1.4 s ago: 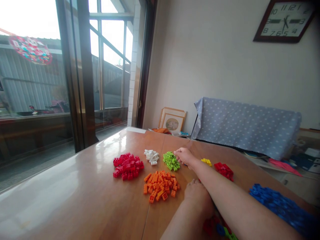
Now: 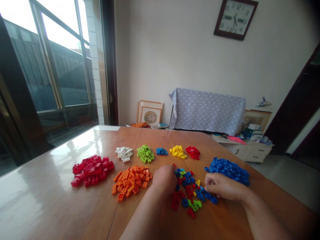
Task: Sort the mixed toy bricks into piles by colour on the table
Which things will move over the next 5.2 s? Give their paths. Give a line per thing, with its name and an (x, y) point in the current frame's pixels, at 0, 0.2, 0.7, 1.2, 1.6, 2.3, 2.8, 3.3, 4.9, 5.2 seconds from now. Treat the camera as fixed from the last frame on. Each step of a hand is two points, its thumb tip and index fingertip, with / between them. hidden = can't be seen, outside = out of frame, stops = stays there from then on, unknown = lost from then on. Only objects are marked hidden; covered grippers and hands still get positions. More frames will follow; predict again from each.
small lime green brick: (183, 173) (183, 173) (183, 173) (183, 173) (183, 173) (183, 167) (178, 164) (175, 165) hidden hidden
left hand: (171, 174)/(174, 174) (171, 175)/(174, 175) (171, 175)/(174, 174) (172, 175)/(174, 174) (171, 174)/(174, 173) (177, 170)/(179, 164) (175, 167)/(178, 165) (169, 161)/(170, 157) (127, 152)/(131, 151) (141, 148)/(142, 149)
right hand: (206, 189)/(208, 189) (207, 190)/(207, 189) (205, 183)/(203, 184) (199, 175)/(197, 176) (185, 172)/(186, 173) (185, 166)/(187, 169) (181, 164)/(180, 165) (177, 163)/(178, 167) (157, 147)/(157, 147) (180, 157)/(179, 158)

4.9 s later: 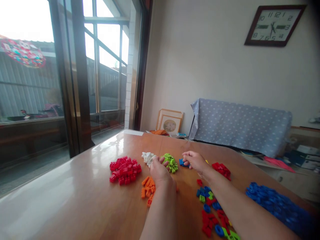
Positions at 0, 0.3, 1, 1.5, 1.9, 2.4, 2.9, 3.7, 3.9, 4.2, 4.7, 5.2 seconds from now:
lime green square brick: (202, 199) (202, 199) (202, 199) hidden hidden hidden (203, 177) (194, 183) (192, 184) (189, 186) stops
small lime green brick: (211, 195) (211, 195) (211, 195) (212, 197) (212, 198) (212, 197) (209, 184) (206, 182) (206, 182) (197, 176) (175, 166) hidden
left hand: (156, 157)/(159, 157) (170, 156)/(171, 157) (200, 171)/(199, 173) (202, 197)/(205, 195) (202, 203)/(204, 199) (202, 199)/(203, 197) (204, 177)/(203, 174) (196, 190)/(197, 190) (194, 180)/(195, 177) (165, 156)/(164, 156) (154, 157)/(157, 157) (152, 157)/(155, 157)
right hand: (184, 157)/(183, 157) (212, 172)/(209, 173) (212, 194)/(212, 192) (217, 198)/(213, 197) (217, 200)/(212, 198) (217, 200)/(212, 198) (211, 186)/(208, 186) (207, 183)/(206, 184) (207, 183)/(205, 183) (197, 177)/(197, 177) (176, 168)/(176, 166) (171, 161)/(172, 160)

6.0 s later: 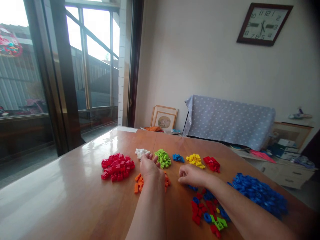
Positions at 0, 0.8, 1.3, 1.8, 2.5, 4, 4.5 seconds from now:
small blue brick: hidden hidden hidden hidden (195, 186) (195, 185) (259, 177)
left hand: (145, 154)/(149, 154) (148, 153)/(152, 153) (161, 151)/(163, 152) (178, 155)/(176, 155) (190, 183)/(193, 178) (187, 178)/(190, 179) (188, 181)/(190, 181)
right hand: (181, 179)/(182, 178) (181, 154)/(179, 154) (205, 190)/(197, 184) (205, 190)/(196, 184) (210, 184)/(204, 183) (197, 191)/(197, 187) (259, 180)/(257, 180)

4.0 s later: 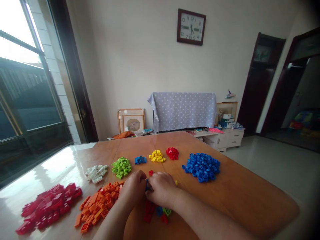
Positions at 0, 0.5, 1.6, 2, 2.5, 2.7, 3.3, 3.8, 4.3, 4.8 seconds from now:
small blue brick: (147, 186) (199, 155) hidden hidden hidden hidden hidden hidden hidden hidden
blue round brick: hidden hidden hidden hidden hidden (166, 181) (169, 166) (198, 154) hidden hidden
left hand: (141, 182)/(145, 181) (143, 184)/(146, 183) (144, 187)/(148, 183) (146, 184)/(148, 183) (150, 184)/(152, 184) (153, 179)/(155, 182) (160, 173)/(155, 171) (154, 173)/(153, 173) (140, 178)/(143, 174) (146, 185)/(152, 186)
right hand: (148, 191)/(150, 187) (198, 157)/(199, 158) (178, 165)/(177, 166) (178, 178)/(176, 179) (177, 185)/(172, 184) (171, 183)/(167, 183) (172, 169)/(169, 166) (199, 156)/(198, 153) (182, 163)/(179, 162) (176, 173)/(175, 174)

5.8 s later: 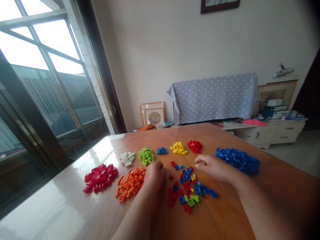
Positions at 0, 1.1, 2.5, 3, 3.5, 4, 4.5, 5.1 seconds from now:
blue ring brick: (206, 190) (206, 190) (205, 175) hidden hidden hidden hidden hidden
left hand: (162, 169)/(164, 169) (169, 174)/(173, 172) (178, 174)/(182, 175) (177, 171)/(180, 172) (166, 166)/(169, 165) (168, 176)/(173, 173) (170, 179)/(171, 176) (168, 178)/(170, 176)
right hand: (197, 166)/(196, 165) (198, 170)/(198, 171) (207, 173)/(206, 174) (203, 165)/(198, 162) (203, 171)/(202, 172) (203, 179)/(200, 179) (203, 178)/(199, 178) (199, 173)/(196, 173)

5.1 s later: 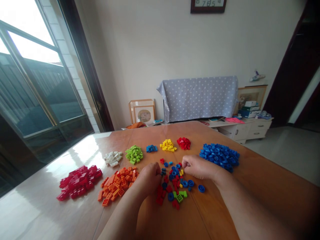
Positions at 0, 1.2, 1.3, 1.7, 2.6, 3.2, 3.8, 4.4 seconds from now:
left hand: (157, 177)/(159, 175) (164, 160)/(163, 160) (166, 160)/(165, 161) (172, 162)/(173, 165) (172, 161)/(171, 165) (164, 159)/(163, 162) (164, 160)/(163, 162) (166, 163)/(166, 166)
right hand: (187, 170)/(185, 169) (169, 157)/(168, 156) (170, 155)/(169, 155) (173, 155)/(172, 156) (172, 157)/(169, 156) (180, 181)/(190, 182) (184, 177)/(185, 180) (181, 174)/(178, 173)

